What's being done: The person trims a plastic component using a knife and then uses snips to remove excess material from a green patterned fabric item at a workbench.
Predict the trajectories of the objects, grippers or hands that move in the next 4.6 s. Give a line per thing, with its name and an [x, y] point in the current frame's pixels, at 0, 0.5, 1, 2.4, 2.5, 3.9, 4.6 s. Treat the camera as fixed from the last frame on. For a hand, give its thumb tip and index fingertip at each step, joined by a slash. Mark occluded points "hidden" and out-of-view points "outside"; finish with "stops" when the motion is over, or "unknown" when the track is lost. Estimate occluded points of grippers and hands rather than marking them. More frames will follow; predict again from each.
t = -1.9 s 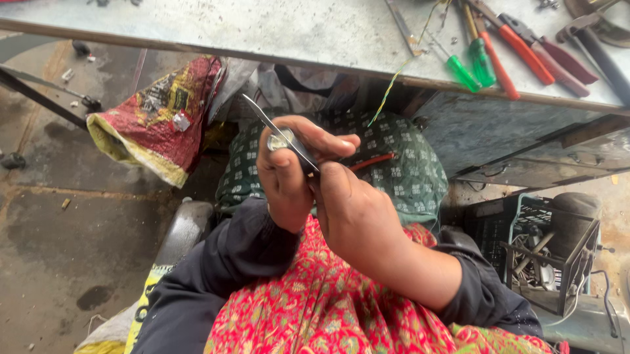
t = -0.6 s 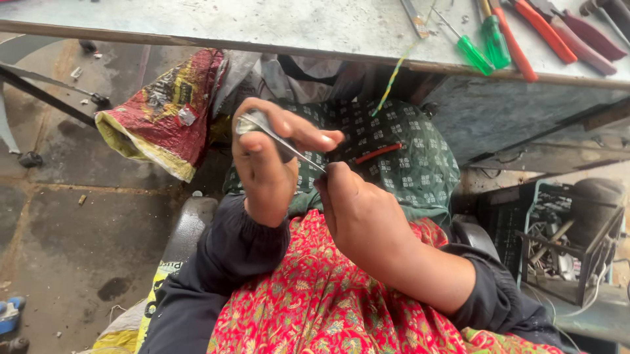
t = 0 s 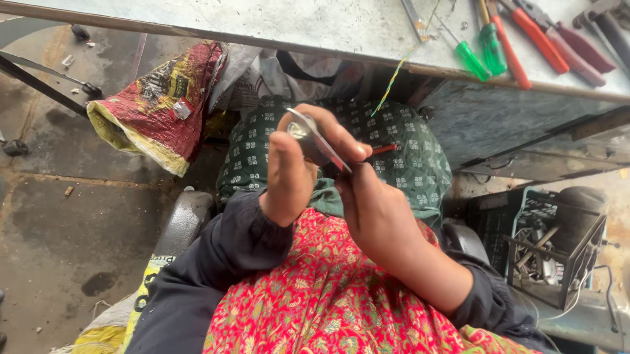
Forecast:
red-handled knife: [333, 155] [330, 159] [334, 165] [389, 158] [395, 162] [370, 210] [416, 203]
small dark grey cylindrical component: [306, 140] [302, 138] [307, 150] [330, 155] [330, 159] [331, 172] [326, 193]
left hand: [276, 138]/[330, 134] [299, 153]/[318, 146] [285, 132]/[323, 158] [347, 173]/[348, 167] [349, 180]/[349, 165] [341, 183]/[341, 181] [338, 225]/[343, 190]
right hand: [341, 186]/[352, 177] [340, 196]/[343, 191] [348, 188]/[342, 202] [357, 170]/[357, 155] [357, 175]/[357, 162] [352, 193]/[358, 167] [354, 197]/[359, 189]

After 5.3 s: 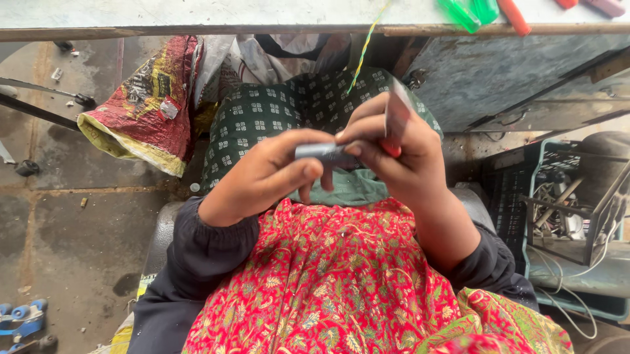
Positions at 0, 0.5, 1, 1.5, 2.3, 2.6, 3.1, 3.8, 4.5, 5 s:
red-handled knife: [395, 126] [359, 95] [346, 85] [352, 38] [311, 18] [321, 11] [357, 25] [305, 18] [266, 100] [311, 86]
small dark grey cylindrical component: [325, 154] [293, 99] [261, 70] outside [281, 12] [285, 11] outside outside [225, 95] [299, 110]
left hand: [318, 166]/[335, 146] [294, 114]/[293, 88] [276, 82]/[257, 50] [295, 1]/outside [272, 22]/outside [275, 16]/outside outside [275, 5]/outside [185, 74]/[246, 33] [270, 94]/[315, 57]
right hand: [346, 148]/[347, 140] [346, 130]/[338, 113] [353, 120]/[353, 97] [366, 78]/[363, 28] [349, 62]/[320, 12] [361, 46]/[328, 9] [366, 60]/[367, 4] [321, 56]/[308, 1] [283, 134]/[282, 111] [298, 141]/[313, 105]

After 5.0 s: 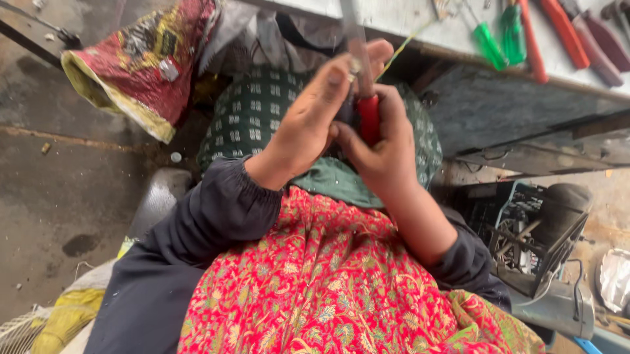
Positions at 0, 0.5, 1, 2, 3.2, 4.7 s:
red-handled knife: [362, 74] [304, 98] [276, 129] [285, 115] [269, 118] [249, 138]
small dark grey cylindrical component: [348, 93] [303, 115] [278, 143] [260, 96] [255, 107] [232, 129]
green patterned cloth: [251, 118] [252, 129] [259, 93] [249, 114] [249, 103] [237, 116]
left hand: [338, 70]/[378, 47] [218, 108]/[203, 105] [218, 92]/[219, 89] [227, 101]/[245, 95] [238, 105]/[250, 92] [252, 123]/[234, 108]
right hand: [335, 124]/[360, 93] [306, 133]/[314, 119] [288, 162]/[286, 146] [295, 144]/[294, 103] [291, 159]/[277, 113] [281, 181]/[259, 136]

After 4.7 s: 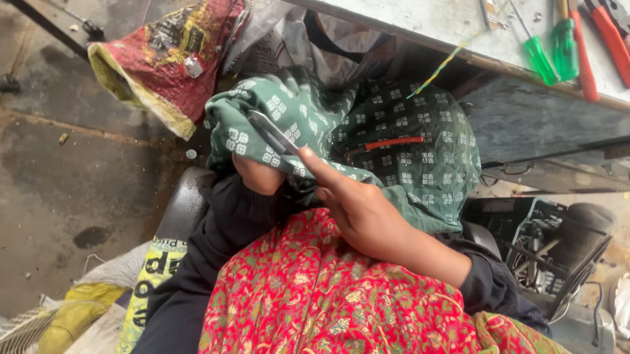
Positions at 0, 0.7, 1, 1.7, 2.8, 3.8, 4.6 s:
red-handled knife: [294, 149] [301, 155] [301, 144] [296, 141] [309, 132] [318, 159] [387, 137]
small dark grey cylindrical component: [268, 135] [276, 135] [278, 127] [273, 123] [283, 114] [296, 137] [328, 117]
green patterned cloth: [276, 123] [283, 120] [290, 119] [290, 119] [291, 115] [297, 120] [317, 110]
left hand: [289, 130]/[272, 114] [273, 128]/[279, 104] [279, 139]/[291, 123] [297, 135]/[278, 118] [307, 136]/[288, 117] [309, 133]/[296, 114] [313, 134]/[317, 103]
right hand: [322, 196]/[307, 148] [322, 195]/[309, 148] [324, 192]/[311, 145] [318, 191]/[309, 143] [329, 183]/[322, 139] [345, 209]/[332, 166] [378, 170]/[381, 151]

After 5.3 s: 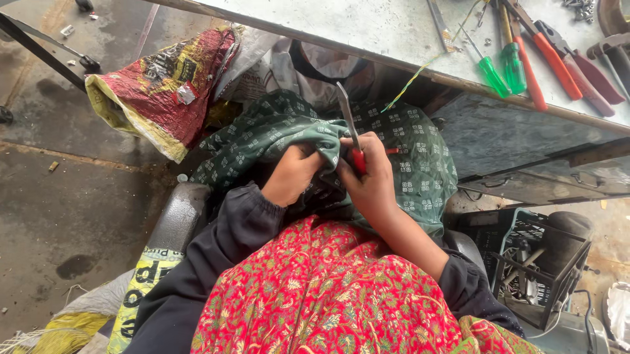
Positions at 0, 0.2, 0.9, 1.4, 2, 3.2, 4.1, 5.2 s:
red-handled knife: [353, 136] [355, 136] [364, 127] [355, 128] [354, 130] [365, 123] [364, 123] [364, 131]
right hand: [338, 161]/[346, 141] [339, 159]/[346, 143] [340, 153]/[349, 135] [342, 159]/[352, 135] [335, 159]/[348, 137] [353, 141]/[348, 142] [348, 149]/[348, 143] [340, 148]/[347, 149]

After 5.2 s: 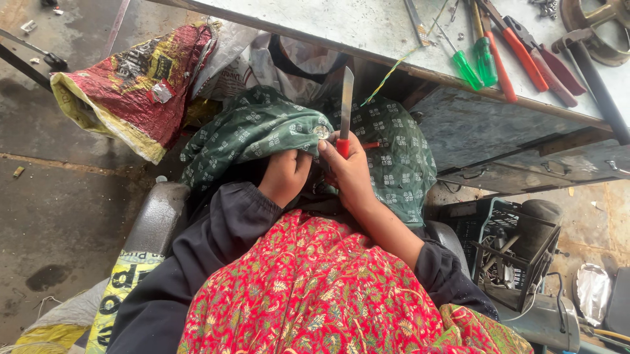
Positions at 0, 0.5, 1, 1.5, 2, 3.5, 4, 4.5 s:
red-handled knife: [345, 126] [341, 122] [337, 119] [330, 122] [350, 116] [314, 140] [317, 144] [330, 137]
small dark grey cylindrical component: [321, 134] [324, 136] [321, 140] [318, 141] [321, 129] [297, 138] [300, 141] [308, 139]
green patterned cloth: [266, 130] [267, 131] [268, 132] [264, 130] [269, 128] [252, 131] [255, 132] [258, 130]
left hand: [311, 150]/[315, 137] [312, 155]/[314, 144] [304, 155]/[310, 139] [300, 148]/[300, 149] [302, 146]/[306, 139] [307, 147]/[310, 132] [308, 154]/[306, 135] [308, 154]/[291, 148]
right hand: [322, 143]/[329, 144] [327, 139]/[327, 142] [322, 148]/[321, 140] [319, 149]/[316, 144] [339, 136]/[330, 135] [313, 155]/[313, 136] [317, 151]/[317, 144] [320, 148]/[323, 147]

